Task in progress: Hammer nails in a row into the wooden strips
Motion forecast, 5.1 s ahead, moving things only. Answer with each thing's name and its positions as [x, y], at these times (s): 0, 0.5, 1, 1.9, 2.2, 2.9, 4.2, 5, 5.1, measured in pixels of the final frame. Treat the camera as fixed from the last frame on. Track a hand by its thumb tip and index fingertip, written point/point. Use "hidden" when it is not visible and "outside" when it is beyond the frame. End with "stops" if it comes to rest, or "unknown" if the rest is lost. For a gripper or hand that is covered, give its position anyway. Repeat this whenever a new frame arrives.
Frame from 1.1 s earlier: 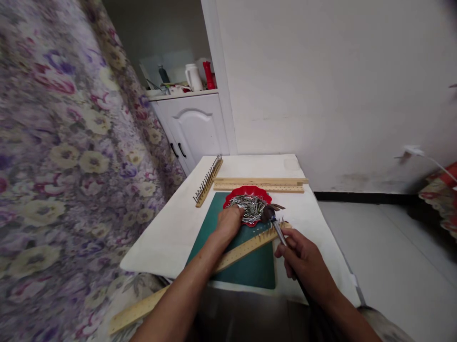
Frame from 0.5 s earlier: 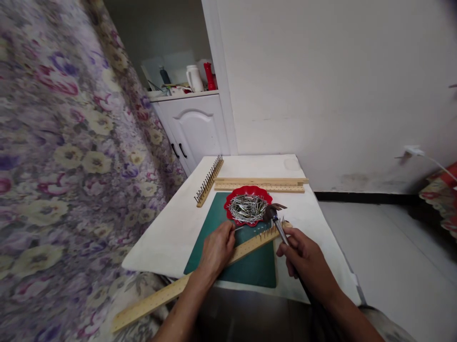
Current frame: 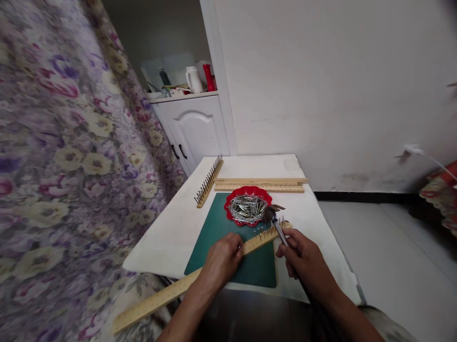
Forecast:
claw hammer: [281, 235] [282, 234] [282, 235] [278, 244] [273, 250] [272, 249] [283, 237] [282, 232] [283, 232]
steel nail: [246, 234] [254, 238] stops
left hand: [239, 248]/[242, 251] [255, 240]/[255, 246] [257, 238]/[258, 243] [257, 240]/[257, 245] [256, 240]/[255, 249] [256, 240]/[254, 249] [254, 242]/[256, 245] [249, 219]/[251, 219] [251, 218]/[253, 220]
right hand: [282, 244]/[277, 232] [282, 244]/[277, 231] [282, 245]/[277, 232] [280, 258]/[273, 244] [277, 265]/[267, 250] [278, 267]/[267, 249] [285, 247]/[279, 235] [282, 242]/[278, 233] [283, 242]/[278, 232]

